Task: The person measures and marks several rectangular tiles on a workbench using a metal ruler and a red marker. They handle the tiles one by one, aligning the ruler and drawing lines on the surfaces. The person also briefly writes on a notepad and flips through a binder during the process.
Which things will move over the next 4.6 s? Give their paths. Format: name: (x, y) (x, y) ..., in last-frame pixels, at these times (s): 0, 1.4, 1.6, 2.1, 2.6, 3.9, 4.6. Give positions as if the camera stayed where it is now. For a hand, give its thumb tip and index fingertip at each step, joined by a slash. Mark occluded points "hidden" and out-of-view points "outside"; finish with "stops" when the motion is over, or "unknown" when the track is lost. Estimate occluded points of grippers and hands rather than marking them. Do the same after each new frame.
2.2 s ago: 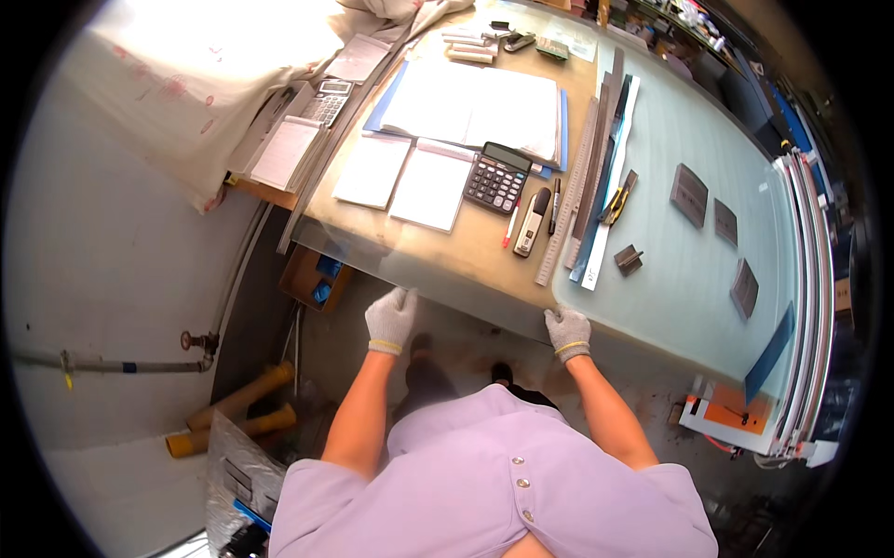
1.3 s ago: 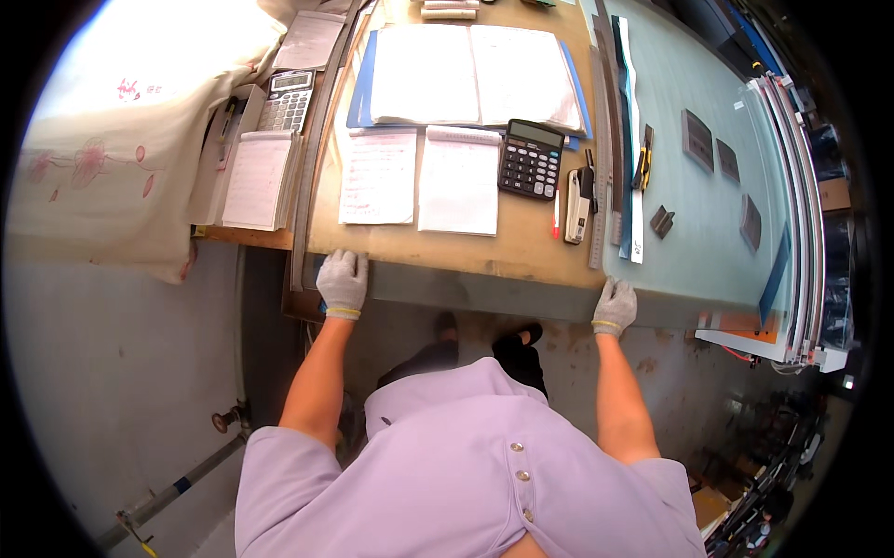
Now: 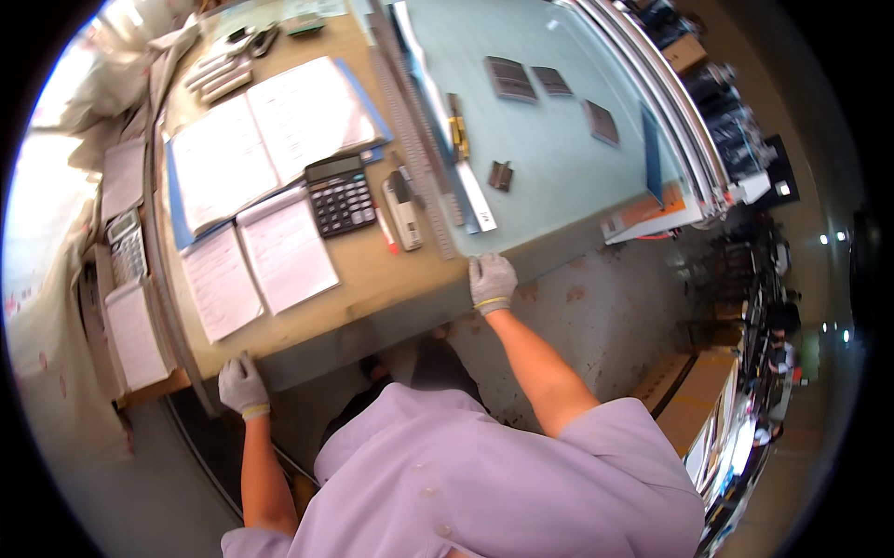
red and white pen: (386, 229) (386, 229) (386, 229) (386, 229) (386, 218) (497, 277) (561, 214)
left hand: (242, 352)/(243, 367) (240, 352)/(242, 372) (240, 352)/(242, 373) (244, 352)/(245, 370) (194, 241)/(183, 240) (336, 322)/(326, 341) (414, 282)/(411, 304)
right hand: (472, 259)/(481, 265) (468, 261)/(477, 266) (470, 261)/(479, 267) (380, 241)/(382, 223) (391, 248)/(384, 209) (485, 271)/(495, 275) (542, 217)/(551, 220)

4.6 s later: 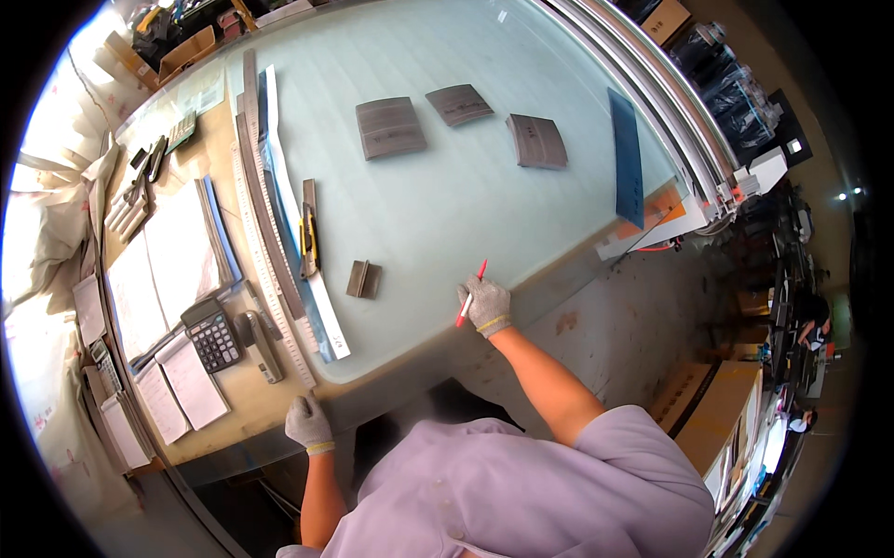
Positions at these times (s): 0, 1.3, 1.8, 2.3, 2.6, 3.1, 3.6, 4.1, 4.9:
red and white pen: (471, 293) (451, 259) (451, 259) (451, 259) (451, 259) (451, 259) hidden hidden hidden
stack of gray square sheets: (536, 141) (539, 148) (553, 165) (528, 224) (476, 390) outside outside outside outside
left hand: (309, 391)/(309, 411) (520, 165)/(498, 150) (545, 184)/(520, 154) (510, 224)/(490, 218) (438, 416)/(424, 384) outside outside outside outside
right hand: (460, 289)/(472, 292) (551, 153)/(542, 144) (551, 184)/(542, 161) (536, 224)/(515, 210) (482, 357)/(451, 351) (453, 544)/(437, 536) outside outside outside

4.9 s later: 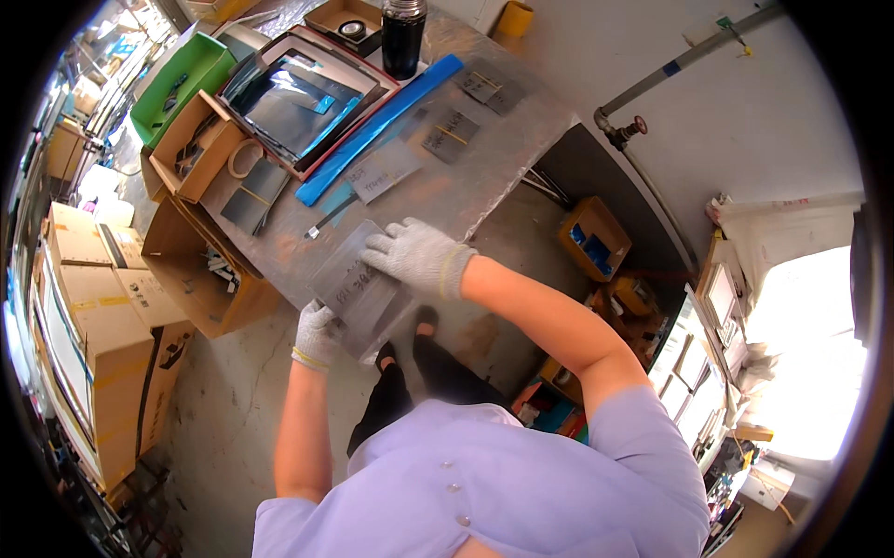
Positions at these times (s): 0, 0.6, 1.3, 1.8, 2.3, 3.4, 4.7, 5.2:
stack of gray square sheets: (363, 296) (348, 302) (336, 256) (339, 249) (340, 249) (354, 233) hidden hidden
long rubber-banded sheet bundle: (358, 275) (333, 290) (328, 246) (334, 239) (333, 238) (375, 212) hidden hidden
small labeled gray sheet stack: (383, 170) (383, 170) (383, 170) (378, 175) (390, 174) (445, 219) hidden hidden
left hand: (335, 305)/(339, 282) (311, 321)/(315, 300) (302, 273)/(305, 259) (306, 265)/(309, 253) (295, 271)/(301, 260) (350, 223)/(350, 221) (506, 400)/(484, 405) (509, 526)/(521, 528)
right hand: (402, 269)/(369, 254) (383, 268)/(389, 231) (396, 220)/(404, 194) (401, 183)/(368, 153) (411, 179)/(379, 144) (440, 245)/(448, 199) (508, 484)/(504, 485) outside

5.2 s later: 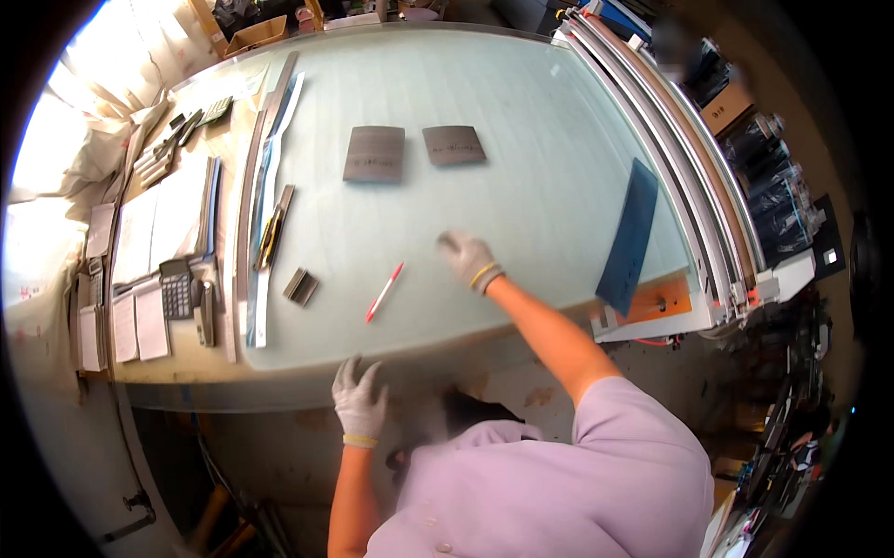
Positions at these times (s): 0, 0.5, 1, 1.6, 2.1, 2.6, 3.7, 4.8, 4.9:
stack of gray rectangular sheets: (454, 145) (454, 150) (450, 237) (434, 297) (429, 311) (298, 444) outside outside outside
left hand: (382, 386)/(373, 368) (392, 315)/(368, 284) (392, 308)/(366, 280) (429, 319)/(422, 299) (427, 336)/(421, 320) (311, 441)/(304, 428) outside outside outside
right hand: (439, 248)/(440, 241) (455, 147)/(451, 133) (452, 239)/(456, 219) (448, 306)/(444, 285) (447, 319)/(439, 305) (323, 426)/(304, 412) outside outside outside

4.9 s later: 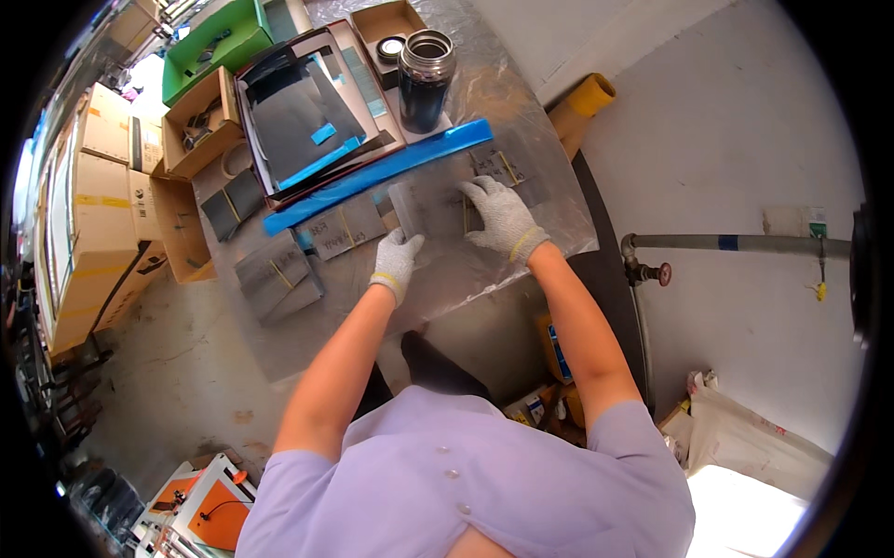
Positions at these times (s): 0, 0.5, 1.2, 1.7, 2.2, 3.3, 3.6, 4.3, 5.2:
red and white pen: outside outside outside outside outside outside outside outside (433, 540)
small rubber-banded sheet bundle: (467, 209) (436, 215) (443, 239) hidden hidden hidden hidden hidden hidden
left hand: (421, 236)/(420, 228) (387, 305)/(389, 296) (379, 395)/(365, 392) (412, 482)/(394, 476) (386, 557)/(384, 548) (409, 549)/(412, 550) (410, 554)/(412, 554) (459, 540)/(462, 537) (556, 487)/(557, 483)
right hand: (471, 235)/(463, 187) (449, 233)/(426, 195) (435, 445)/(437, 451) (399, 531)/(398, 529) outside outside outside outside (431, 531)/(438, 536)

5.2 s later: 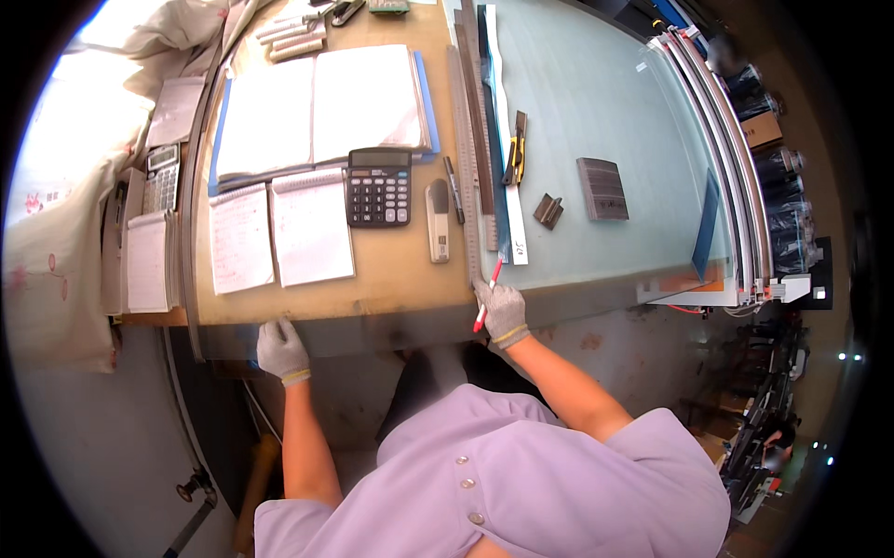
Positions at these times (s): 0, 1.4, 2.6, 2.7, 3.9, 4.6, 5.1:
red and white pen: (487, 296) (497, 323) (239, 238) (240, 240) (247, 278) (408, 311) (410, 311)
metal ruler: (465, 165) (469, 189) stops
left hand: (283, 317)/(282, 322) (288, 318)/(286, 327) (253, 325)/(239, 290) stops
right hand: (481, 297)/(479, 281) (483, 330)/(499, 328) (260, 241)/(264, 242) (261, 242)/(266, 242) (287, 283)/(274, 269) (422, 303)/(433, 310) (422, 302)/(433, 310)

